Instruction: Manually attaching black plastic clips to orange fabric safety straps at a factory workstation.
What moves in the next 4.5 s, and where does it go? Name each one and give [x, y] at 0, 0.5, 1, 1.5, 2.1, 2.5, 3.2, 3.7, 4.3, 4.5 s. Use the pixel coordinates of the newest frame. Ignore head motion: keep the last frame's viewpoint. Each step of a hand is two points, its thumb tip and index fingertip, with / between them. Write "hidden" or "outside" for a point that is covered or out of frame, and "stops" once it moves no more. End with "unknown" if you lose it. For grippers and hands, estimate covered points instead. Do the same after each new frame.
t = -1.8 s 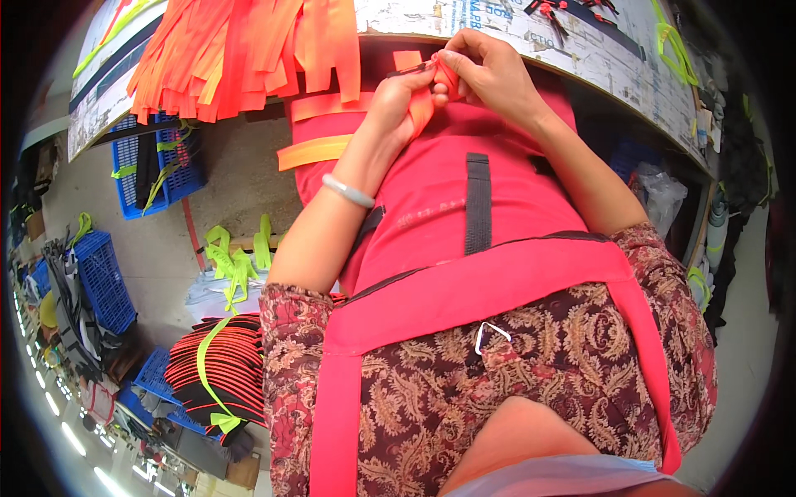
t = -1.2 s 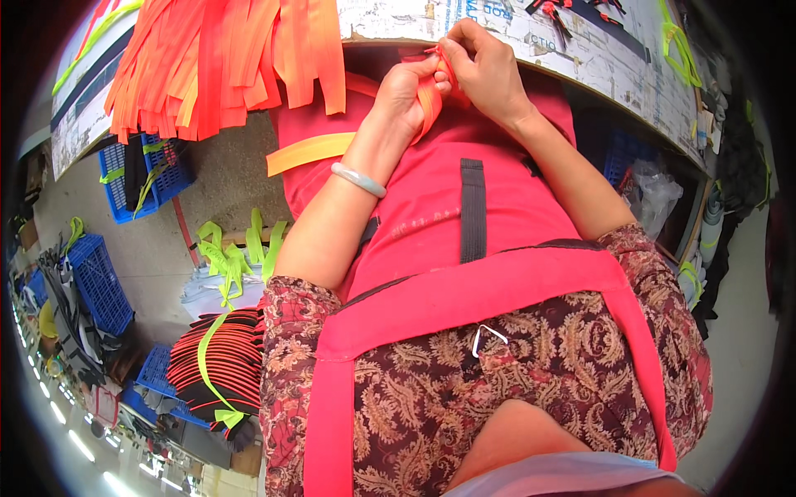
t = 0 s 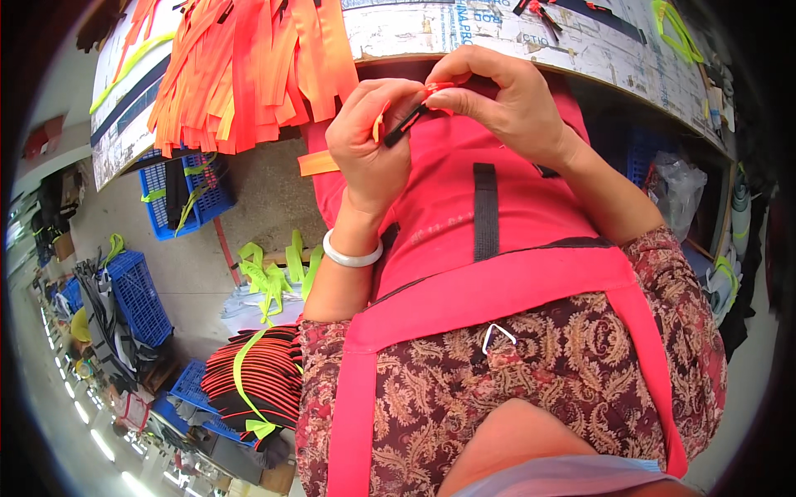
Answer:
orange fabric strap: [429, 92] [431, 98] [431, 103] [439, 106] [413, 93] [408, 106] [411, 109] stops
black plastic clip with red end: [407, 123] [408, 126] [416, 144] [425, 120] [415, 120] [430, 126] [386, 127] [393, 136] [406, 123] [412, 130]
orange fabric strap: [379, 127] [378, 119] [378, 121] [373, 114] [377, 122] [358, 112] [341, 112] [341, 118] [330, 115] [336, 117]
left hand: [413, 101]/[417, 85] [421, 103]/[430, 96] [421, 104]/[428, 105] [415, 98]/[427, 92] [410, 95]/[411, 85] [403, 99]/[411, 93] [373, 96]/[394, 85] [383, 104]/[391, 98] [369, 100]/[381, 96] [380, 104]/[390, 102]
right hand: [438, 102]/[437, 88] [437, 99]/[431, 92] [435, 100]/[429, 92] [435, 79]/[427, 78] [427, 92]/[419, 78] [424, 89]/[422, 89] [416, 97]/[410, 98] [414, 106]/[413, 107] [407, 99]/[413, 102] [408, 104]/[414, 105]

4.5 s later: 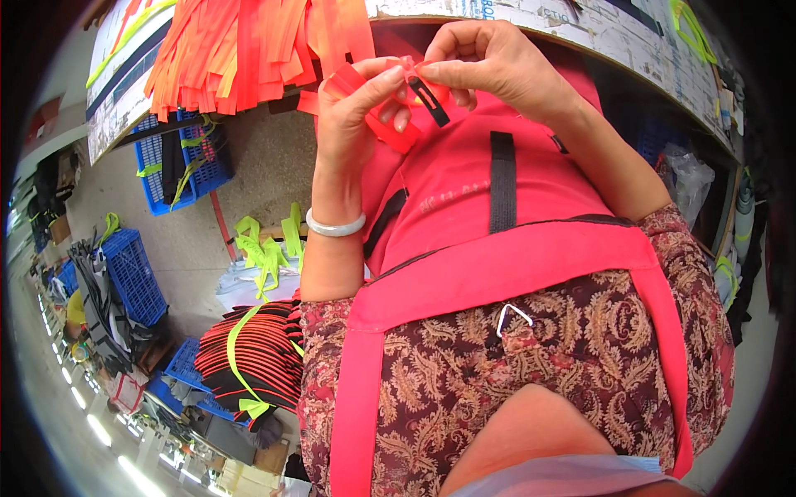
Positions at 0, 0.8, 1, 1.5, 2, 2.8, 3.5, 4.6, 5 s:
orange fabric strap: [430, 82] [420, 75] [409, 83] [409, 93] [407, 89] [454, 77] [468, 64] outside [345, 2]
black plastic clip with red end: [428, 99] [439, 93] [448, 105] [441, 113] [435, 111] [470, 43] [467, 66] outside outside
orange fabric strap: [345, 82] [362, 90] [369, 95] [385, 98] [386, 97] [436, 37] [423, 41] [355, 68] [406, 84]
left hand: [394, 70]/[404, 69] [413, 86]/[418, 75] [414, 85]/[423, 76] [417, 94]/[428, 81] [416, 88]/[426, 76] [451, 31]/[462, 35] [455, 36]/[455, 34] [398, 52]/[411, 52] [385, 31]/[411, 37]
right hand: [425, 71]/[431, 74] [427, 68]/[422, 65] [422, 84]/[420, 69] [421, 94]/[423, 81] [423, 92]/[422, 82] [455, 17]/[466, 23] [459, 32]/[469, 45] outside [402, 43]/[402, 44]

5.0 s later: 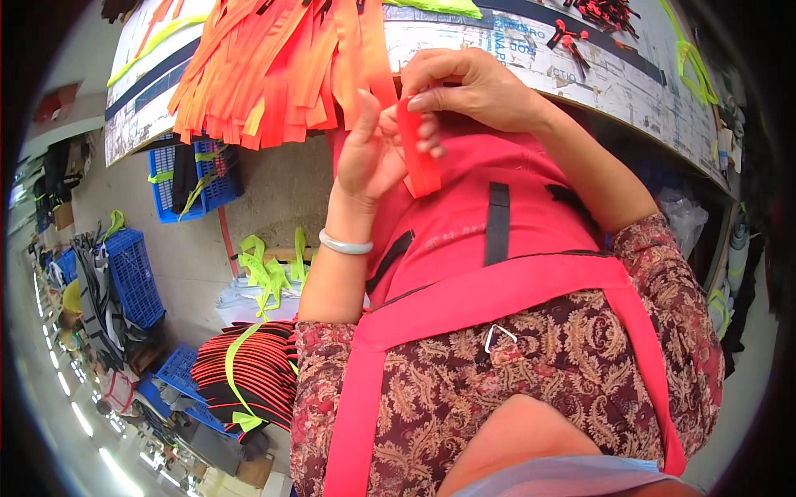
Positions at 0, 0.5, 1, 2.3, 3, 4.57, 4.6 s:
orange fabric strap: [418, 147] [427, 149] [481, 125] [446, 144] [432, 145] [434, 130] [433, 131]
black plastic clip with red end: hidden hidden hidden [484, 124] [464, 131] [449, 156] [449, 159]
left hand: [403, 96]/[426, 102] [425, 121]/[427, 108] [492, 110]/[487, 108] [446, 109]/[452, 99] [430, 105]/[435, 92] [436, 129]/[441, 120] [435, 130]/[440, 121]
right hand: [417, 107]/[417, 106] [447, 112]/[444, 110] [473, 97]/[476, 115] [464, 93]/[454, 98] [452, 107]/[445, 117] [448, 137]/[450, 120] [448, 138]/[451, 122]

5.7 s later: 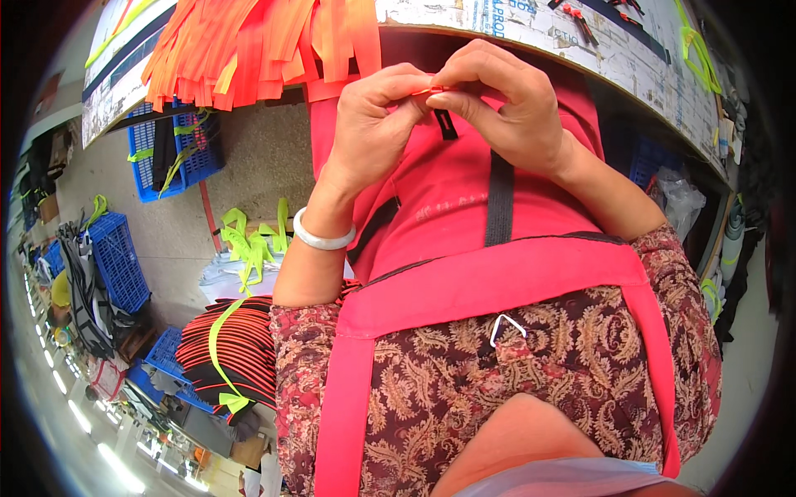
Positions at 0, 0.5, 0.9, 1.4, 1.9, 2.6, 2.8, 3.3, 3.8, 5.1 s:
orange fabric strap: [425, 93] [428, 86] [420, 85] [431, 76] [441, 92] [374, 7] outside stops
black plastic clip with red end: [445, 122] [442, 120] [437, 114] [442, 114] [428, 120] outside outside stops
left hand: [433, 98]/[444, 87] [424, 98]/[443, 86] [416, 94]/[436, 83] [428, 86]/[438, 75] [447, 87]/[444, 80] [354, 109]/[354, 102] [131, 213]/[117, 211] unknown
right hand: [439, 99]/[445, 86] [438, 91]/[441, 78] [432, 88]/[435, 76] [441, 85]/[440, 72] [445, 100]/[441, 83] outside unknown

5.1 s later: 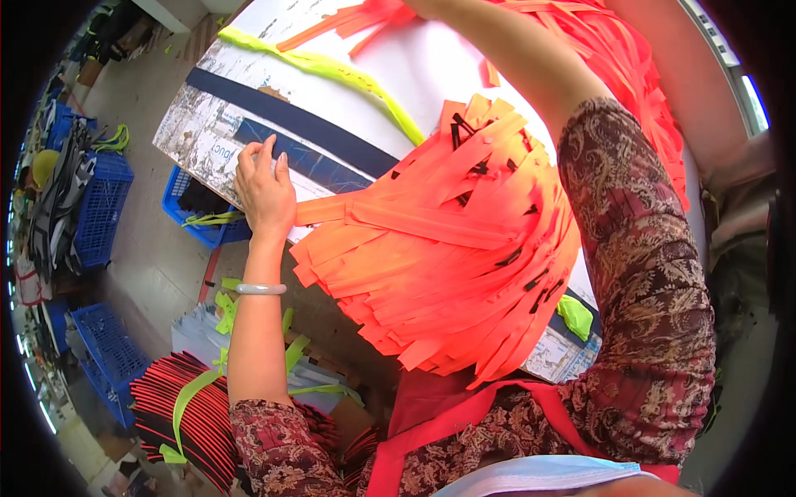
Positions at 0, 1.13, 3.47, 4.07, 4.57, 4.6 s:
bunch of orange fabric straps: [373, 17] [675, 19] [519, 393] [547, 393] [537, 390] [537, 392]
left hand: [285, 156]/[274, 136] [313, 125]/[305, 104] [532, 400]/[533, 392] [544, 405]/[552, 385] [545, 378]/[554, 364] [546, 378]/[554, 367]

